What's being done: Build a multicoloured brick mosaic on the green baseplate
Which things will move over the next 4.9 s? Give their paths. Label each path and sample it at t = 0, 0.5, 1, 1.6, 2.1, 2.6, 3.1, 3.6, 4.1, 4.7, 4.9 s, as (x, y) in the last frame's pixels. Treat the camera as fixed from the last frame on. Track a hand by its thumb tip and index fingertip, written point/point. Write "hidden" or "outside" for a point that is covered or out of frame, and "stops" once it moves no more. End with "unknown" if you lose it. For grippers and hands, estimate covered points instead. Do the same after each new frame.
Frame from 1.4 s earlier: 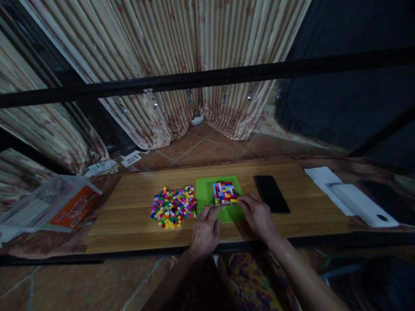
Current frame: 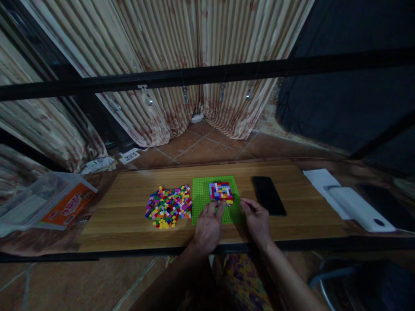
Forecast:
green baseplate with multicoloured brick mosaic: (216, 200) (216, 200) (216, 200) (216, 200) (218, 200) (226, 209) (225, 212) (220, 211) stops
left hand: (217, 216)/(225, 201) (200, 227)/(203, 212) (201, 227)/(204, 213) (203, 229)/(205, 215) (200, 228)/(202, 213) (198, 226)/(200, 213) (194, 225)/(198, 210) (199, 237)/(207, 233) (202, 239)/(210, 232) (202, 232)/(207, 235) (202, 231)/(206, 236)
right hand: (241, 202)/(239, 201) (237, 202)/(235, 199) (223, 195)/(229, 187) (223, 196)/(229, 187) (215, 197)/(229, 180) (228, 204)/(222, 184) (231, 211)/(214, 189) (204, 206)/(193, 202) (190, 207)/(190, 209) (226, 186)/(224, 186) (231, 184)/(227, 184)

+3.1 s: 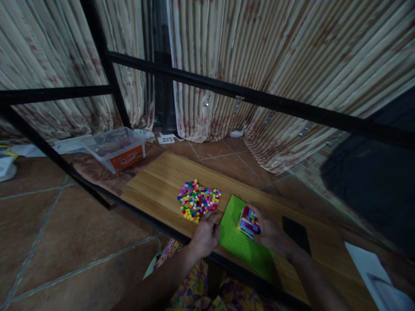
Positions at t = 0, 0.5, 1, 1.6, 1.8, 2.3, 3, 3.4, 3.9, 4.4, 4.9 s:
green baseplate with multicoloured brick mosaic: (247, 233) (243, 229) (243, 229) (243, 229) (243, 229) (243, 229) (243, 229) (243, 229) (240, 227) (239, 226) (242, 227)
left hand: (216, 228)/(225, 217) (219, 241)/(228, 242) (222, 245)/(232, 243) (224, 239)/(227, 244) (224, 237)/(226, 244) (225, 238)/(226, 245) (224, 237)/(225, 244) (225, 237)/(226, 243) (229, 227)/(229, 212) (241, 218)/(236, 201) (241, 218)/(241, 202)
right hand: (256, 236)/(246, 206) (235, 216)/(224, 207) (217, 209)/(215, 212) (263, 210)/(258, 208) (267, 210)/(260, 208) (260, 211)/(252, 205) (257, 211)/(254, 204) (260, 210)/(258, 204) (259, 221)/(263, 210) (260, 222)/(266, 213) (255, 222)/(260, 211)

